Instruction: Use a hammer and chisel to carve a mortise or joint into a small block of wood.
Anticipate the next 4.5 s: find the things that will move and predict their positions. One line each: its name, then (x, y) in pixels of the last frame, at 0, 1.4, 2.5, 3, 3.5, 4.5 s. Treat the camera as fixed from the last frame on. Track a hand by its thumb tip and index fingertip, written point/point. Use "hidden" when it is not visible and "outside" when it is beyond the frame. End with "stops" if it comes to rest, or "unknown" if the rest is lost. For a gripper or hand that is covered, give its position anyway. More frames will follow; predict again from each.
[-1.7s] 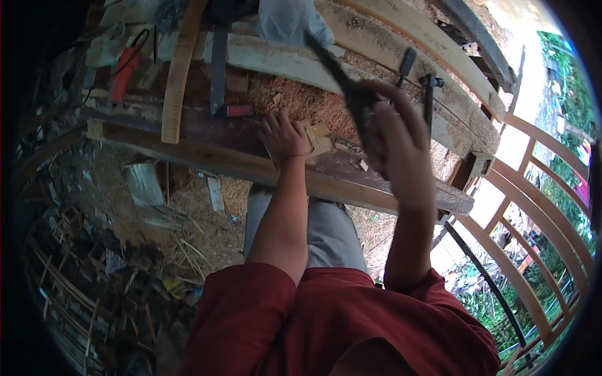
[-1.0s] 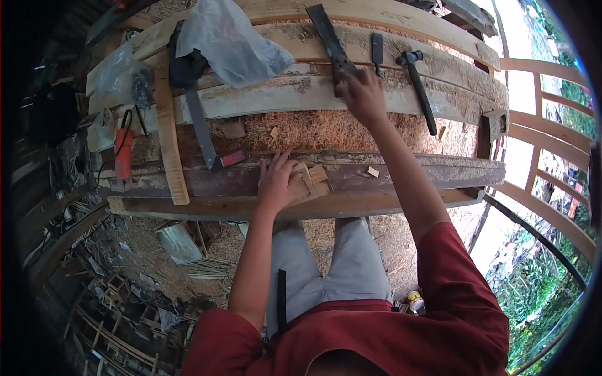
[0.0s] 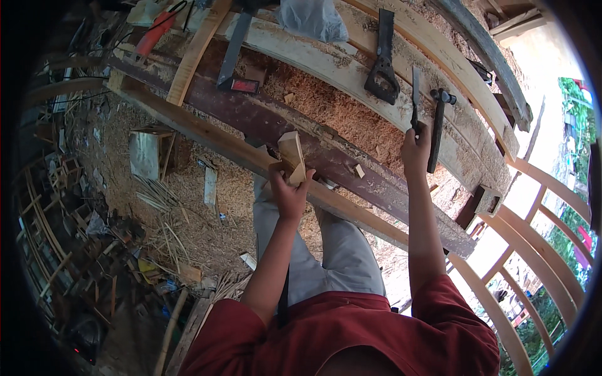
flat metal chisel: (416, 102) (369, 141) (259, 156) (278, 156) (274, 153) (288, 146)
dark ball-peen hammer: (437, 127) (432, 114) (437, 273) (433, 275) (430, 277) (372, 285)
left hand: (314, 172)/(288, 165) (348, 125)/(342, 108) (291, 135)/(272, 154) (310, 142)/(291, 155) (304, 139)/(287, 151) (311, 130)/(299, 150)
right hand: (409, 129)/(411, 125) (426, 126)/(435, 128) (427, 278)/(419, 282) (424, 281)/(416, 285) (420, 282)/(415, 286) (373, 312)/(374, 300)

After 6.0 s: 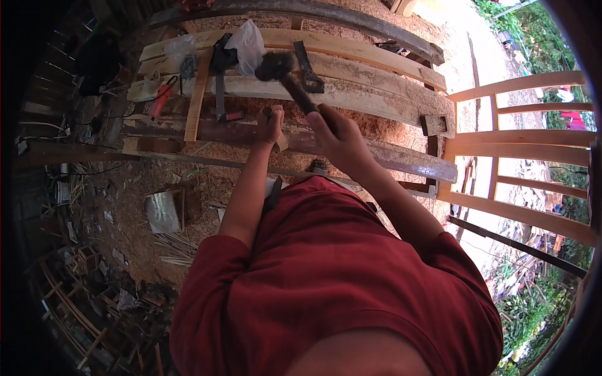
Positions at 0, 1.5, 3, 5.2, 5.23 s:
flat metal chisel: (268, 114) (265, 115) (269, 117) (259, 125) (259, 124)
dark ball-peen hammer: (301, 97) (298, 110) (284, 113) (336, 131) (336, 131)
left hand: (279, 107)/(275, 121) (275, 110)/(272, 122) (278, 109)/(275, 122) (243, 109)/(245, 118) (243, 111)/(245, 119)
right hand: (309, 119)/(314, 124) (307, 132)/(315, 138) (295, 129)/(306, 133) (337, 134)/(334, 148) (337, 134)/(333, 148)

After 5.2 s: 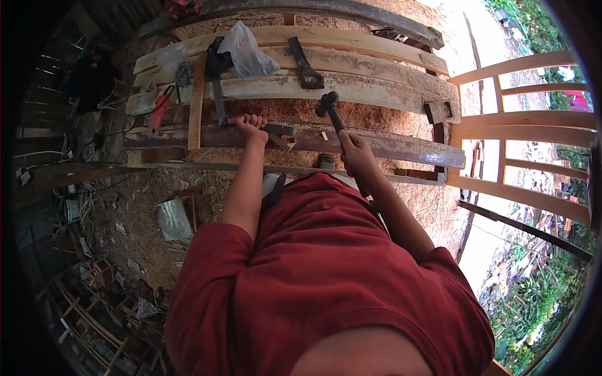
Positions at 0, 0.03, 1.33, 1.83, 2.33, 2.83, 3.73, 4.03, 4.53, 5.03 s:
flat metal chisel: (262, 127) (262, 126) (257, 131) (257, 136) (260, 132) (272, 123) (261, 138) (274, 154) (285, 143) (292, 119)
dark ball-peen hammer: (340, 130) (340, 129) (302, 134) (305, 138) (294, 127) (308, 123) (354, 127) (357, 83) stops
small carved wood block: (281, 141) (281, 141) (275, 143) (274, 147) (276, 146) (291, 139) (294, 143) (294, 143) (294, 143) (305, 129)
left hand: (244, 113)/(247, 121) (243, 114)/(247, 122) (264, 128)/(260, 129) (269, 133)/(263, 136) (269, 130)/(265, 127) (278, 121)/(276, 116) (274, 126)/(270, 135) (277, 130)/(276, 139) (282, 125)/(282, 128) (300, 108)/(295, 104)
right hand: (341, 132)/(339, 146) (341, 132)/(338, 146) (286, 149)/(298, 147) (286, 145)/(300, 147) (280, 145)/(297, 139) (294, 141)/(308, 138) (339, 134)/(348, 136) (344, 91)/(352, 96) (354, 86)/(361, 85) (344, 92)/(338, 80)

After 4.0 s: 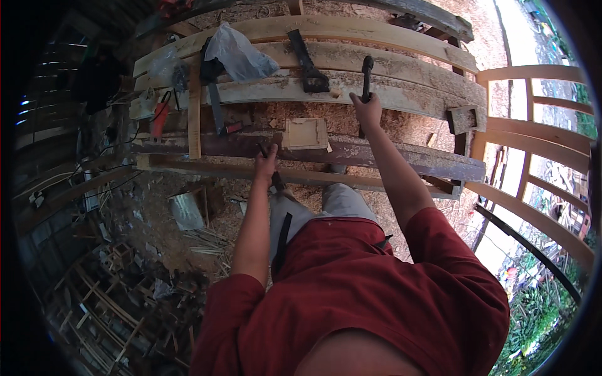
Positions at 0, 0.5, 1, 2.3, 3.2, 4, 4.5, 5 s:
hand saw with black handle: (308, 64) (308, 64) (308, 64) (308, 64) (306, 67) (285, 100) (269, 125) (271, 117)
flat metal chisel: (272, 169) (280, 163) (283, 144) (337, 70) stops
dark ball-peen hammer: (366, 88) (369, 74) (369, 81) stops
small carved wood block: (306, 133) (306, 133) (314, 126) (367, 143) (291, 162) (298, 146) (307, 145) (303, 154)
left hand: (274, 143)/(274, 152) (278, 141)/(280, 142) (292, 130)/(288, 121) (327, 70)/(329, 72) (262, 138)/(262, 136) (268, 137)/(254, 130) (260, 121)/(251, 117) (253, 121)/(242, 122)
right hand: (351, 97)/(361, 101) (366, 86)/(374, 84) (344, 109)/(339, 92) (402, 136)/(409, 132) (315, 97)/(314, 81) (303, 118)/(310, 117) (294, 146)/(301, 143) (294, 129)/(303, 133)

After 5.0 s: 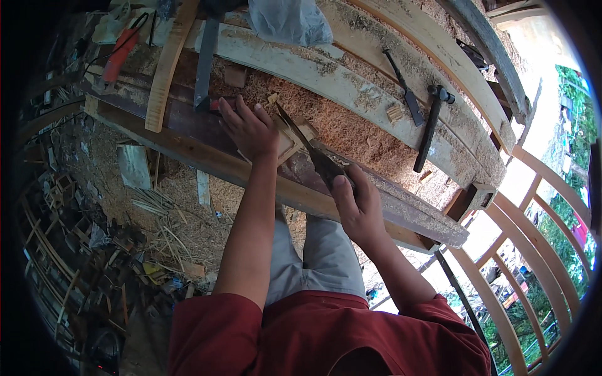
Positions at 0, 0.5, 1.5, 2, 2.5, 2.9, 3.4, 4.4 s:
hand saw with black handle: (312, 150) (304, 142) (284, 134) (281, 134) (284, 120) (269, 129) (258, 135) (251, 126)
small carved wood block: (290, 139) (292, 140) (293, 143) (290, 143) (296, 144) (282, 137) (276, 131) (271, 132)
left hand: (256, 105)/(238, 97) (256, 110)/(248, 101) (263, 117)/(260, 117) (262, 116)/(259, 117) (264, 117)/(261, 116) (247, 113)/(231, 102) (239, 115)/(206, 110) (238, 119)/(206, 111)
right hand: (335, 178)/(341, 182) (307, 189)/(321, 157) (300, 180)/(309, 164) (302, 169)/(309, 157) (303, 169)/(310, 154) (289, 154)/(295, 137) (289, 167)/(297, 149) (284, 159)/(289, 141)

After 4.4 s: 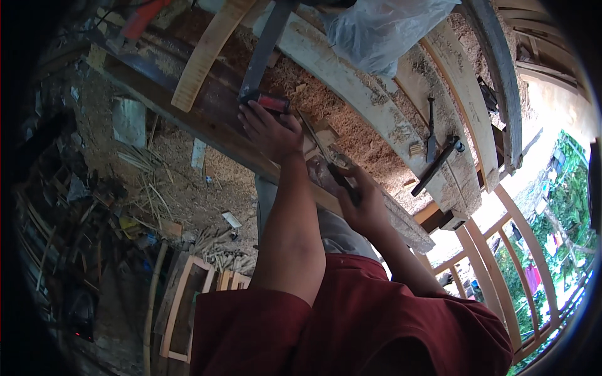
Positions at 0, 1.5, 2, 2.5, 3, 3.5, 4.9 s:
hand saw with black handle: (329, 162) (331, 179) (319, 136) (331, 173) (318, 126) (327, 161) (317, 138)
right hand: (335, 182)/(339, 164) (339, 201)/(342, 182) (332, 171)/(336, 154) (337, 192)/(340, 177) (326, 154)/(333, 142) (334, 174)/(337, 161) (325, 169)/(334, 152)

